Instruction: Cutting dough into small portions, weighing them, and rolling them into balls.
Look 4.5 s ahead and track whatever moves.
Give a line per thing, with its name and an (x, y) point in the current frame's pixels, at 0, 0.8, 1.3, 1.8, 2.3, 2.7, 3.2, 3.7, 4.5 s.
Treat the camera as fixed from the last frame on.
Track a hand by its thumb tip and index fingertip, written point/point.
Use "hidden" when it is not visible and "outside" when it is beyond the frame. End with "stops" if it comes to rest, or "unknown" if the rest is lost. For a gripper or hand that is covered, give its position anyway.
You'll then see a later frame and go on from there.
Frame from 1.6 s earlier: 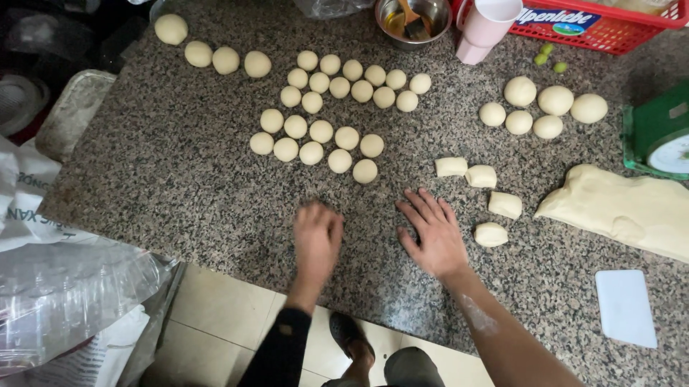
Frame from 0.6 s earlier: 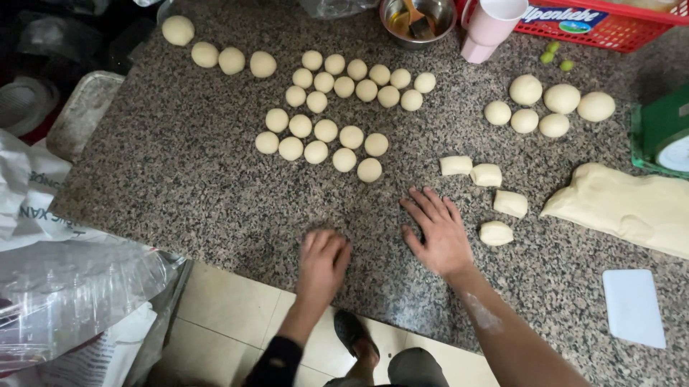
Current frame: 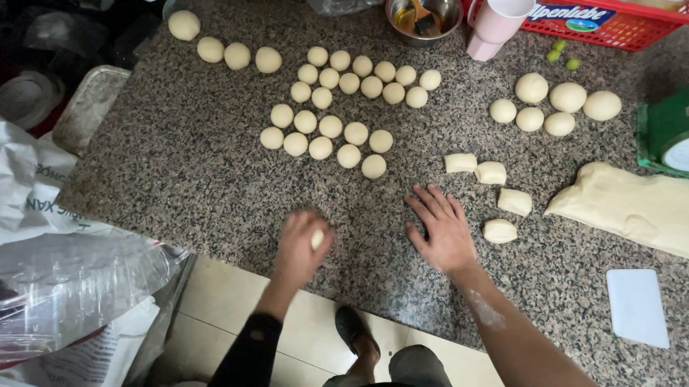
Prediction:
small dough ball: (318, 239) (314, 242) (311, 244) (313, 240) (280, 209) (266, 153) (262, 157) (253, 157) (253, 157)
small dough piece: (500, 231) (500, 231) (500, 231) (500, 231) (500, 231) (500, 231) (500, 231) (466, 235) (411, 240)
left hand: (335, 233)/(328, 231) (340, 245)/(331, 242) (329, 236)/(321, 233) (325, 230)/(313, 228) (288, 215)/(274, 181) (270, 159)/(253, 128) (274, 166)/(237, 129) (348, 246)/(336, 213) (373, 258)/(357, 234)
right hand: (409, 225)/(408, 196) (408, 224)/(408, 194) (409, 225)/(409, 195) (410, 224)/(410, 194) (405, 221)/(405, 194) (404, 219)/(405, 192) (405, 221)/(405, 193) (455, 226)/(452, 206) (417, 231)/(415, 210)

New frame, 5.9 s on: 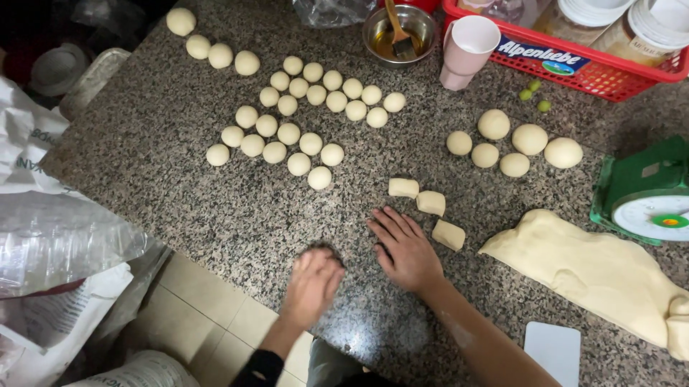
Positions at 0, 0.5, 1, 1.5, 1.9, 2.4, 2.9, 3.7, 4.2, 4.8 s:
small dough piece: hidden hidden (312, 259) (303, 243) (308, 258) (298, 243) (296, 233) (302, 262) (294, 250) hidden
left hand: (337, 265)/(334, 264) (335, 263)/(335, 261) (324, 248)/(320, 252) (317, 231)/(314, 232) (320, 252)/(317, 253) (314, 236)/(312, 239) (310, 226)/(305, 228) (322, 256)/(318, 255) (313, 242)/(308, 242) (315, 236)/(311, 237)

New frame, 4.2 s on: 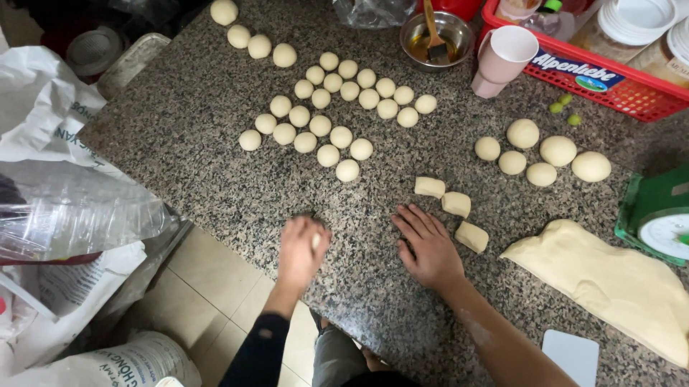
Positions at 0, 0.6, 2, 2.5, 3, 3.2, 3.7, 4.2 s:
small dough piece: (315, 241) hidden (278, 147) (270, 146) (272, 152) stops
small dough piece: (430, 187) (430, 187) (430, 187) (430, 187) (428, 188) (368, 217) hidden hidden
left hand: (334, 235)/(328, 235) (337, 229)/(332, 230) (283, 158)/(279, 130) (287, 172)/(276, 146) (321, 243)/(322, 223) (315, 250)/(312, 229) (375, 233)/(373, 228) (361, 234)/(352, 234)
right hand: (401, 241)/(396, 216) (400, 242)/(395, 216) (365, 196)/(373, 171) (382, 194)/(382, 174) (427, 193)/(423, 176) (368, 217)/(363, 211) (391, 227)/(386, 204) (390, 227)/(385, 205)

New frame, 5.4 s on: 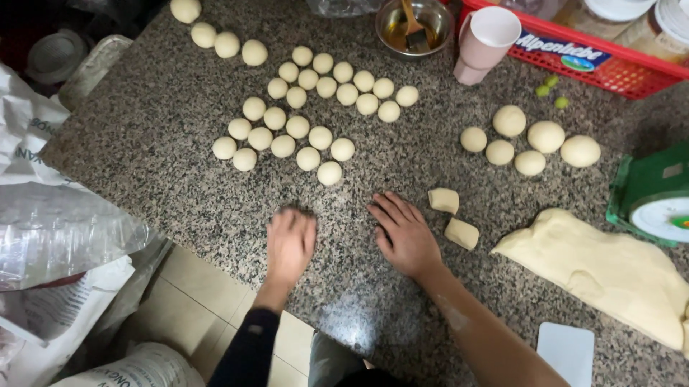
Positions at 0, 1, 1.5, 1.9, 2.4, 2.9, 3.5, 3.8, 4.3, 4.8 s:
left hand: (315, 224)/(315, 228) (313, 224)/(308, 223) (321, 215)/(318, 217) (311, 216)/(307, 217) (319, 213)/(314, 215) (326, 225)/(325, 226) (335, 261)/(329, 259) (329, 229)/(324, 229) (336, 249)/(332, 250) (331, 262)/(324, 258)

